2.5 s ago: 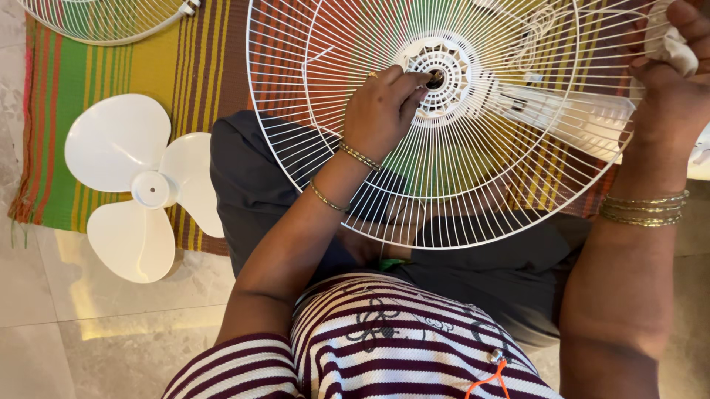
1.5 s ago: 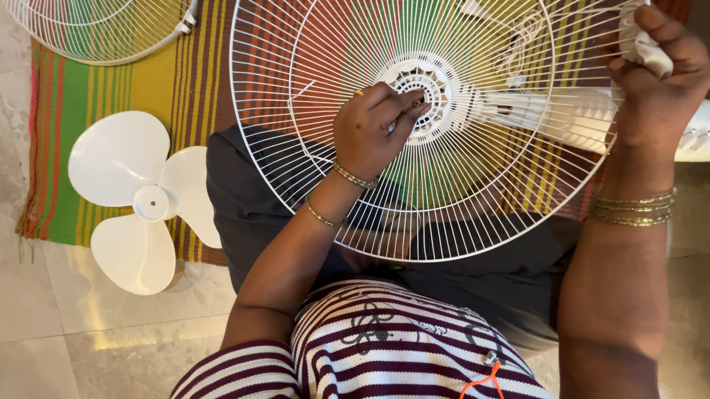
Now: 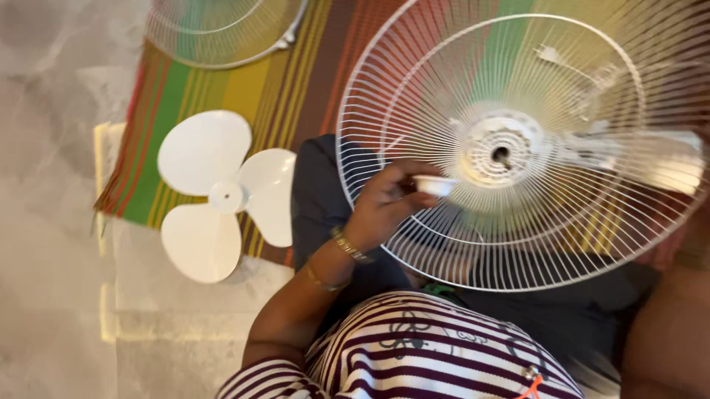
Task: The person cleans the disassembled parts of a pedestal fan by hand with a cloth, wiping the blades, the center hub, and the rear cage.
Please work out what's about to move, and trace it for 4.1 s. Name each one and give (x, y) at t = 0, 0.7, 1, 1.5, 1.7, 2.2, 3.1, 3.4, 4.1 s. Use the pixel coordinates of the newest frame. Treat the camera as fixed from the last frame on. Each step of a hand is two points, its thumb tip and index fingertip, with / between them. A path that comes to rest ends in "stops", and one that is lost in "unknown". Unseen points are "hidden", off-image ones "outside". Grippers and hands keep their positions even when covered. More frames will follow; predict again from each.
white plastic blade cap: (435, 185) (528, 158) (556, 112) (570, 103) (566, 99) (574, 114) (575, 113) (585, 97) (591, 105)
small white cleaning cloth: hidden outside outside (700, 125) (580, 122) (602, 128) (607, 124) (611, 111) (621, 121)
white fan body with rear cage: (501, 151) (509, 135) (528, 119) (538, 130) (538, 125) (539, 129) (543, 125) (550, 118) (552, 114)
left hand: (428, 197)/(428, 171) (535, 138)/(525, 155) (558, 95)/(546, 111) (579, 79)/(559, 97) (576, 76)/(556, 95) (549, 125)/(559, 113) (548, 120)/(563, 110) (561, 108)/(570, 102) (564, 105)/(576, 96)
right hand: (686, 143)/(709, 115) outside outside (661, 120)/(682, 107) (567, 138)/(592, 92) (563, 141)/(591, 102) (563, 137)/(595, 97) (573, 117)/(611, 82) (584, 128)/(603, 91)

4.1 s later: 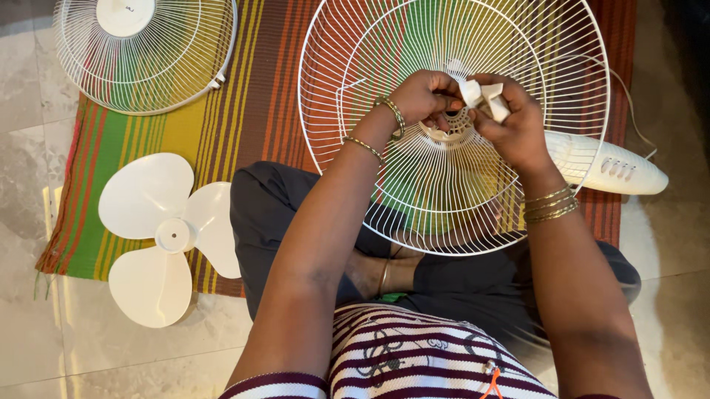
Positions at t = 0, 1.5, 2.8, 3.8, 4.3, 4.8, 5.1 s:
white plastic blade cap: (470, 93) (460, 99) (465, 107) stops
small white cleaning cloth: (495, 102) (484, 100) (492, 110) (486, 111) (488, 112) (484, 115) (479, 116)
left hand: (456, 103)/(464, 96) (447, 106)/(455, 101) (445, 114)/(458, 107) stops
right hand: (470, 113)/(476, 81) (454, 113)/(480, 86) (464, 123)/(489, 97) (460, 121)/(480, 92) (459, 123)/(482, 97) (462, 124)/(476, 98) (456, 128)/(473, 94)

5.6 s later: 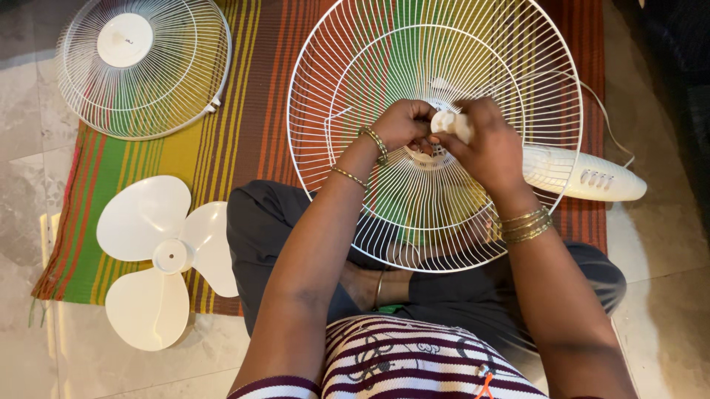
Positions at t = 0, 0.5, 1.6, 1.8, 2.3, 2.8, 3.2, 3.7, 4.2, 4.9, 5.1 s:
white plastic blade cap: (443, 123) (438, 118) (425, 105) (422, 110) (422, 109) (423, 109) stops
small white cleaning cloth: (463, 126) (453, 128) (446, 104) (436, 113) (437, 111) (441, 101) (444, 100) (439, 105) (438, 109) (446, 100) (438, 108)
left hand: (430, 131)/(440, 126) (427, 123)/(435, 120) (418, 111)/(427, 108) (418, 112)/(427, 109) (418, 113)/(428, 110) (419, 112)/(427, 110) (418, 114)/(431, 103) (415, 121)/(431, 87) stops
right hand: (436, 140)/(456, 103) (439, 138)/(442, 103) (428, 116)/(436, 87) (426, 120)/(422, 100) (426, 119)/(424, 97) (424, 109)/(433, 89) (425, 111)/(434, 88) (423, 116)/(434, 96) (422, 115)/(423, 83) (426, 109)/(434, 90) (418, 117)/(436, 95)

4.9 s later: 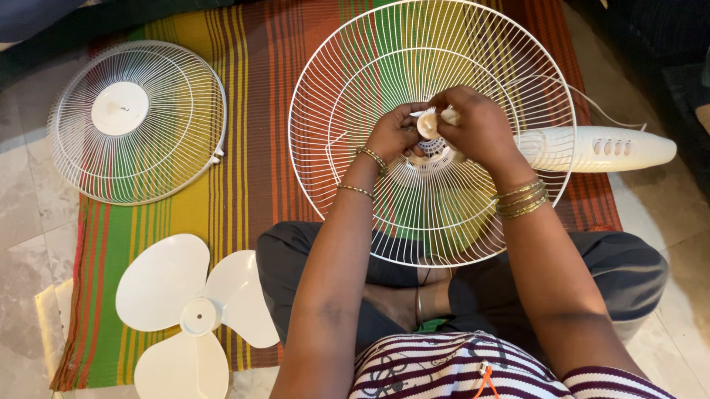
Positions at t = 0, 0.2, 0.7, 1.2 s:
white plastic blade cap: (428, 124) (427, 121) (430, 128) (421, 149)
small white cleaning cloth: (449, 115) (442, 123) (448, 131) (492, 176)
white fan body with rear cage: (430, 142) (432, 141) (433, 144) (425, 157)
left hand: (419, 138)/(428, 108) (420, 137)/(429, 107) (419, 141)/(428, 113) (400, 150)/(412, 133)
right hand: (431, 127)/(436, 108) (423, 134)/(438, 112) (432, 140)/(428, 108) (478, 177)/(493, 145)

